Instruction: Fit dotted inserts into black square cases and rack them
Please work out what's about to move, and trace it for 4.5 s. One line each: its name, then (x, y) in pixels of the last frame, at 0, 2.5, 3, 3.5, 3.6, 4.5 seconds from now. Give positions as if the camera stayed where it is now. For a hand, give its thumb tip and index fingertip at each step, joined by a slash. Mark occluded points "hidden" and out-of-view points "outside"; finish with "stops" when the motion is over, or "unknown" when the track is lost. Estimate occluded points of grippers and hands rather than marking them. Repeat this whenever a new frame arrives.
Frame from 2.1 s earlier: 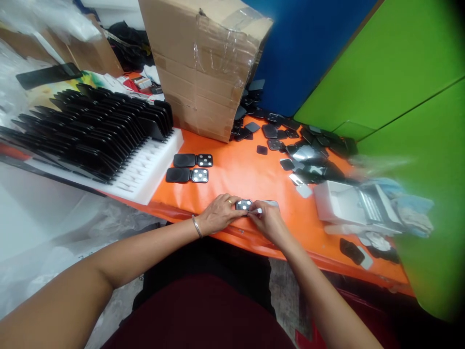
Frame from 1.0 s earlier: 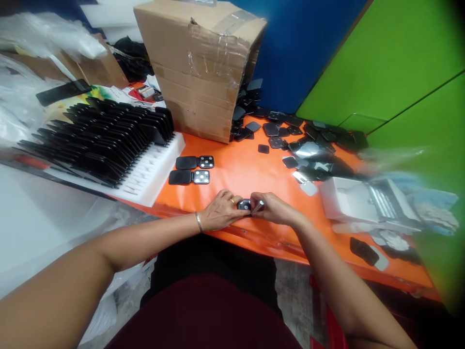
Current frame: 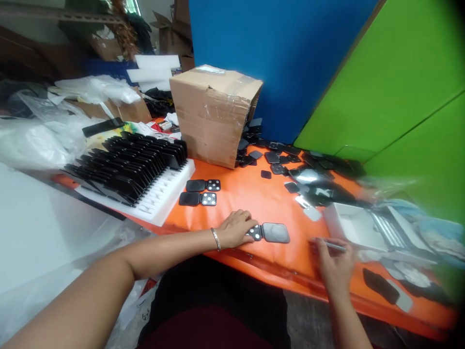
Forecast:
black hinged case with dotted insert: (267, 233) hidden (246, 190) (241, 191) stops

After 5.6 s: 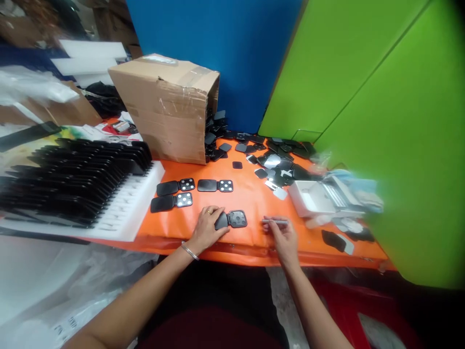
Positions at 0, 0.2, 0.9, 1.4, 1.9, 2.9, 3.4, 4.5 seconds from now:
slim silver metal tool: (275, 222) (276, 221) (276, 222) (276, 221) (275, 221) (274, 219) (241, 219) (239, 217)
left hand: (228, 228)/(226, 209) (228, 228)/(223, 212) (219, 235)/(222, 233) (209, 220)/(203, 234) (220, 222)/(216, 230) (228, 221)/(226, 206) (230, 225)/(232, 213) (231, 222)/(234, 214)
right hand: (271, 220)/(273, 219) (272, 218)/(275, 218) (271, 219)/(272, 219) (270, 219)/(271, 219) (271, 219)/(272, 219) (275, 219)/(274, 217) (239, 221)/(238, 220) (236, 222)/(234, 223)

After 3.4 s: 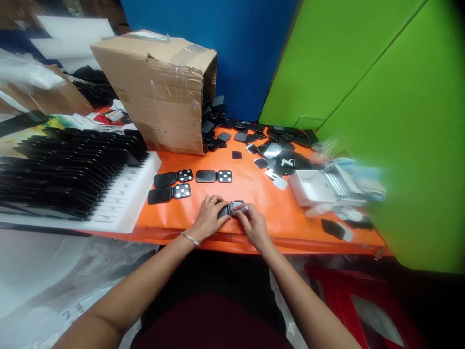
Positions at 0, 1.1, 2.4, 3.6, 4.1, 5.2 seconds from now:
slim silver metal tool: (240, 208) (238, 207) (252, 203) (249, 211) (248, 208) (247, 200)
left hand: (230, 215)/(232, 204) (230, 212)/(233, 205) (232, 216)/(236, 216) (234, 217)/(245, 215) (236, 218)/(245, 216) (242, 221)/(243, 212)
right hand: (239, 211)/(237, 210) (236, 212)/(234, 213) (246, 207)/(252, 203) (246, 215)/(246, 213) (248, 216)/(247, 214) (245, 204)/(245, 205)

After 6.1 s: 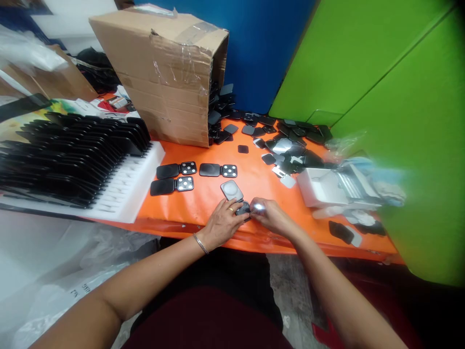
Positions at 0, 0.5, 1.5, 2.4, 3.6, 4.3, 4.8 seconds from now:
slim silver metal tool: (256, 208) (260, 210) (249, 203) (250, 204) (243, 214) stops
left hand: (244, 221)/(250, 215) (246, 220)/(251, 215) (242, 222)/(250, 218) (246, 228)/(246, 214) (240, 228)/(244, 219) stops
right hand: (254, 214)/(252, 212) (256, 220)/(256, 218) (249, 207)/(246, 206) (248, 211)/(244, 209) (244, 218)/(241, 218) stops

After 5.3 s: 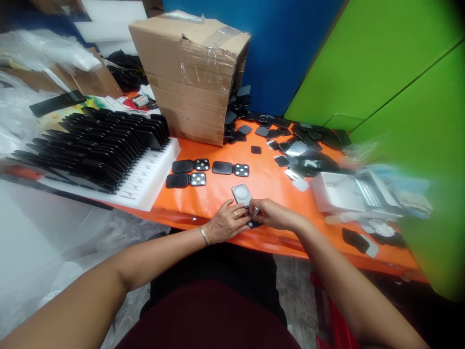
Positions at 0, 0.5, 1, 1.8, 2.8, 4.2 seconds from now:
black hinged case with dotted insert: (246, 205) (245, 204) (247, 205) (248, 212) (229, 179) hidden
slim silver metal tool: (255, 211) (256, 211) (259, 213) (320, 215) (316, 214) (317, 256)
left hand: (248, 227)/(252, 219) (246, 227)/(251, 220) (248, 226)/(254, 220) (249, 237)/(258, 221) (232, 176)/(231, 167) (326, 213)/(313, 201)
right hand: (256, 217)/(253, 217) (256, 217)/(256, 218) (260, 220)/(258, 220) (321, 214)/(320, 212) (312, 212)/(312, 210) (320, 239)/(312, 237)

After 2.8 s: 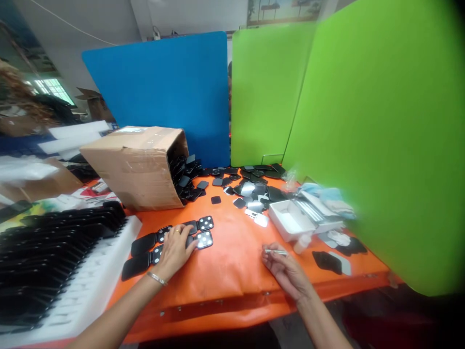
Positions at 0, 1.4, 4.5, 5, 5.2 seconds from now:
slim silver metal tool: (276, 252) (291, 308) outside outside outside
left hand: (195, 238)/(194, 228) (279, 250)/(272, 238) unknown
right hand: (272, 252)/(273, 249) (285, 283)/(280, 284) outside outside (319, 347)/(298, 312)

